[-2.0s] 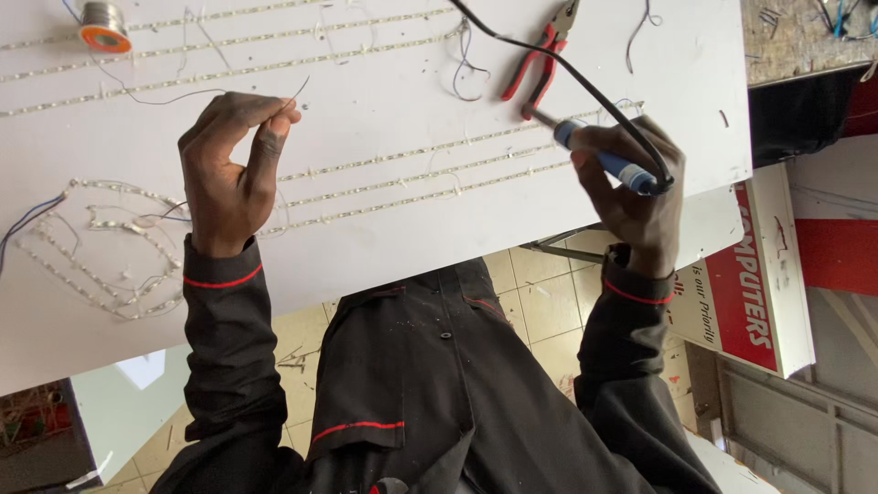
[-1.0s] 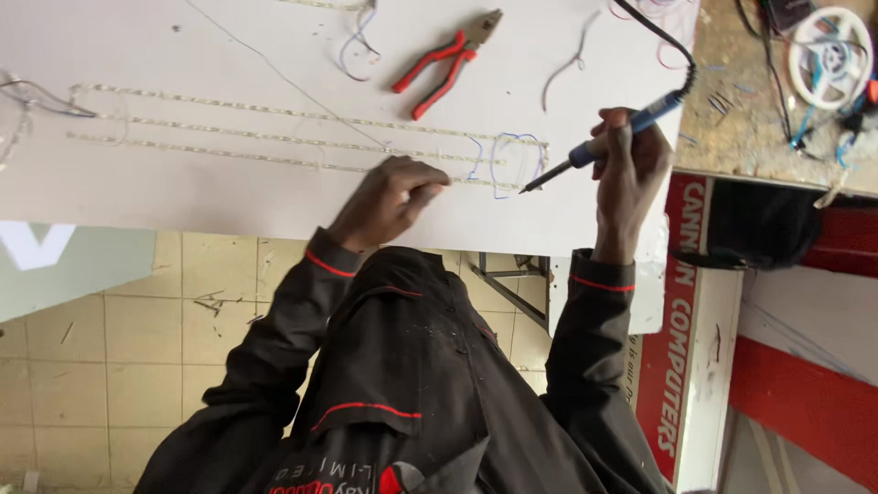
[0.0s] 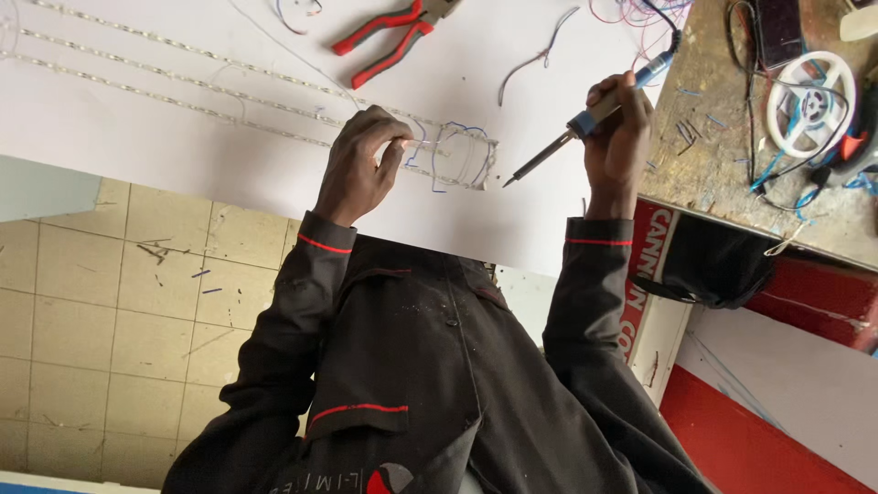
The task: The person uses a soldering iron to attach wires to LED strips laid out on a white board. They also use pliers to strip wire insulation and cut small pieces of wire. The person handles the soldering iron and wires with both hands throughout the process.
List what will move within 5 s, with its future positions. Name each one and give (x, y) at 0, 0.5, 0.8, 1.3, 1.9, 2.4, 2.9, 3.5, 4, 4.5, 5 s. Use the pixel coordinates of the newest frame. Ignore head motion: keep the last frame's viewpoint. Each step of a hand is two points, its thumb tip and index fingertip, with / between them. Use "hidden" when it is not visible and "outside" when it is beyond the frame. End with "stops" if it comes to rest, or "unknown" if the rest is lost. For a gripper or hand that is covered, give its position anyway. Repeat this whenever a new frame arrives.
blue soldering iron: (590, 121) (566, 112) (575, 113) (579, 111) (581, 113) (578, 116) (572, 116) (571, 114) (574, 114) (564, 116) (559, 118)
thin silver solder wire: (295, 55) (307, 70) (303, 65) (321, 54) (320, 48) (330, 51) (350, 66) (388, 85) stops
left hand: (402, 139)/(414, 139) (404, 133)/(410, 131) (415, 138)/(416, 124) (452, 153)/(466, 144) (451, 143)/(462, 141) (450, 142)/(459, 137) (446, 146)/(451, 148) (437, 169)/(438, 172) (449, 166)/(453, 172) (436, 143)/(447, 135) (442, 146)/(445, 152)
right hand: (633, 75)/(607, 88) (608, 80)/(582, 88) (619, 81)/(593, 87) (619, 80)/(593, 87) (617, 78)/(595, 94) (618, 82)/(594, 90) (612, 85)/(588, 89) (614, 83)/(586, 86) (613, 83)/(590, 90) (603, 83)/(577, 91) (599, 82)/(576, 91)

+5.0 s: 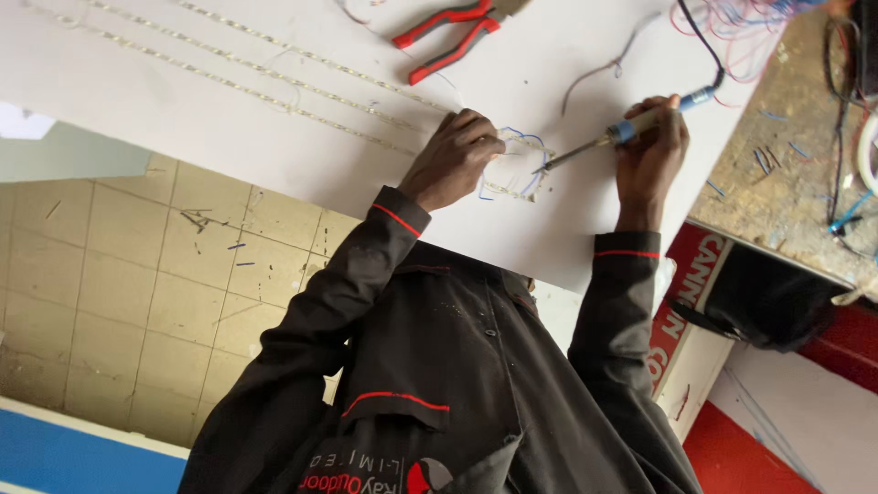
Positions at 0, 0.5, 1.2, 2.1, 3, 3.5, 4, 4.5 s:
blue soldering iron: (624, 130) (608, 135) (602, 141) (600, 138) (588, 134) stops
thin silver solder wire: (446, 82) (406, 56) (389, 69) (404, 88) (401, 88) (402, 90) (404, 95) (408, 100)
left hand: (495, 149)/(498, 156) (486, 135)/(489, 143) (486, 152)/(495, 162) (488, 175)/(486, 185) (484, 182)/(485, 188) stops
right hand: (677, 95)/(648, 103) (656, 97)/(643, 93) (649, 105)/(640, 96) (640, 97)/(629, 95) (629, 93)/(619, 94) (628, 93)/(616, 104) stops

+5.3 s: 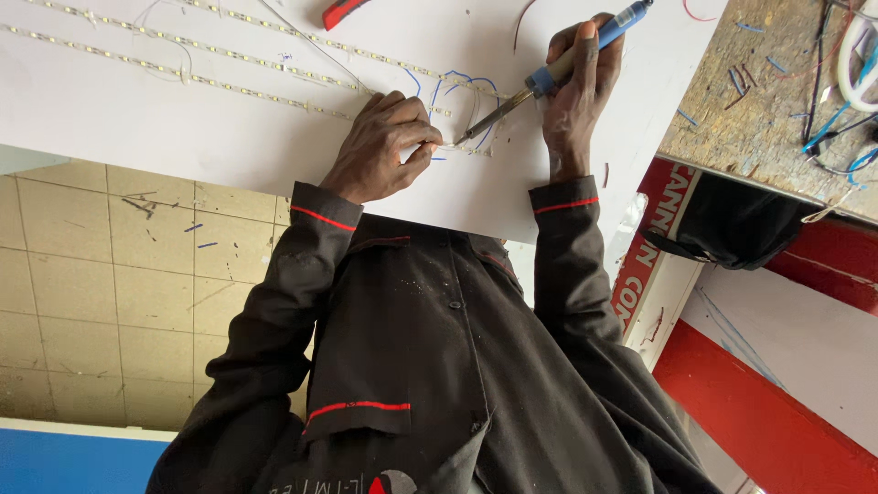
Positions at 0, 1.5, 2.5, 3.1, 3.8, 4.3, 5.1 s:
thin silver solder wire: (320, 49) (326, 57) (336, 66) stops

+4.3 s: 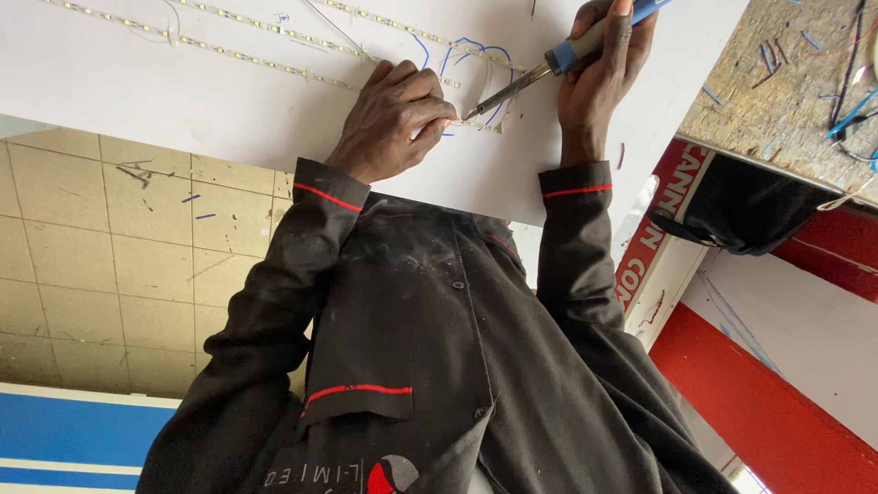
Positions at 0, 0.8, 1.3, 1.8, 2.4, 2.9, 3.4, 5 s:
blue soldering iron: (564, 56) (561, 58) (584, 38) (616, 1) outside outside outside outside
thin silver solder wire: (340, 30) (341, 33) (335, 26) outside outside outside outside (285, 18)
left hand: (445, 113)/(446, 125) (447, 112)/(446, 124) (435, 94)/(433, 106) outside (331, 26)/(325, 21) (430, 13)/(419, 23) (448, 41)/(419, 47) outside
right hand: (626, 2)/(610, 2) (623, 2)/(604, 4) outside/(616, 4) unknown

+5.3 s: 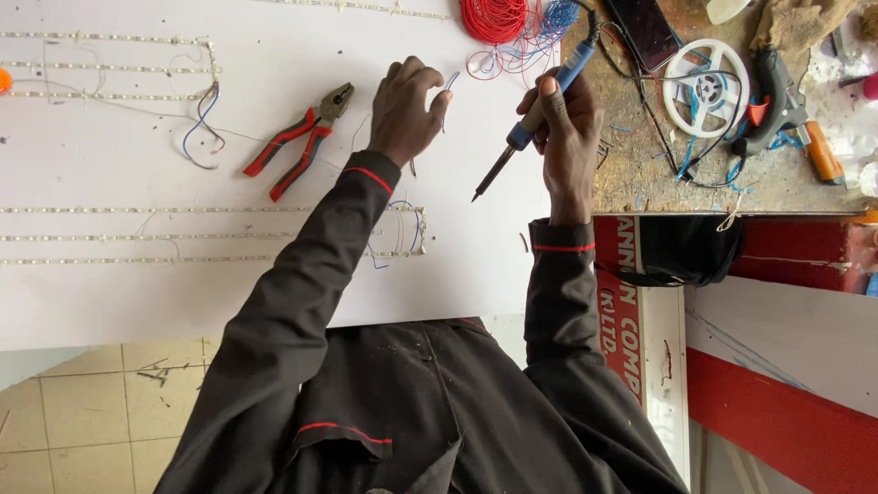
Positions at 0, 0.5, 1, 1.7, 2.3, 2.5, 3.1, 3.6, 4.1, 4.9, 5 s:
blue soldering iron: (523, 134) (511, 144) (485, 158) (468, 188) (450, 196) (448, 196) (448, 199) (442, 203) stops
twisted blue and white wire piece: (442, 99) hidden hidden (386, 249) stops
right hand: (546, 79)/(536, 93) (532, 102)/(523, 106) (515, 108)/(505, 118) (494, 148)/(486, 160) (477, 158)/(469, 169) (475, 159)/(468, 170) (477, 166)/(465, 175) (472, 171)/(460, 176) stops

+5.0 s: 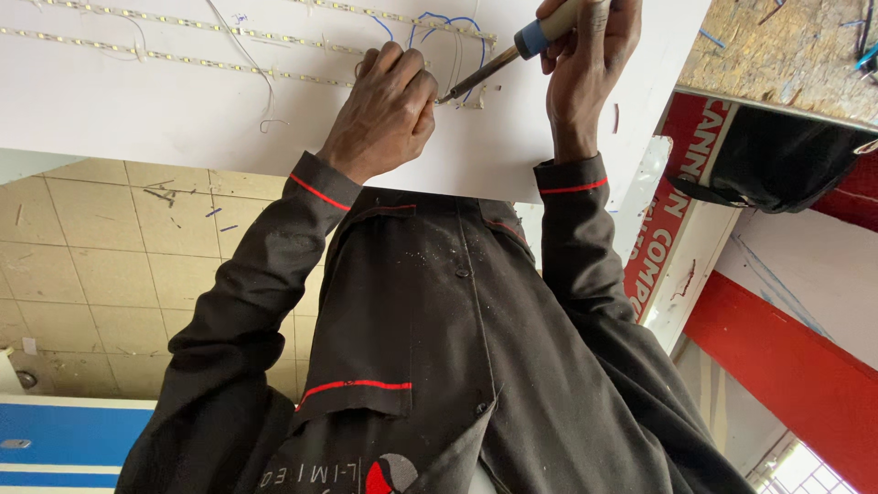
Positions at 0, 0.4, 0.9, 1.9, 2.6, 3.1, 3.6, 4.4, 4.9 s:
blue soldering iron: (532, 38) (550, 33) (556, 34) (580, 15) (635, 3) outside outside outside outside
twisted blue and white wire piece: (435, 102) (437, 101) (437, 100) (440, 98) (363, 85) stops
left hand: (419, 103)/(417, 105) (418, 104)/(416, 105) (419, 106)/(419, 107) (435, 102)/(430, 91) outside outside unknown

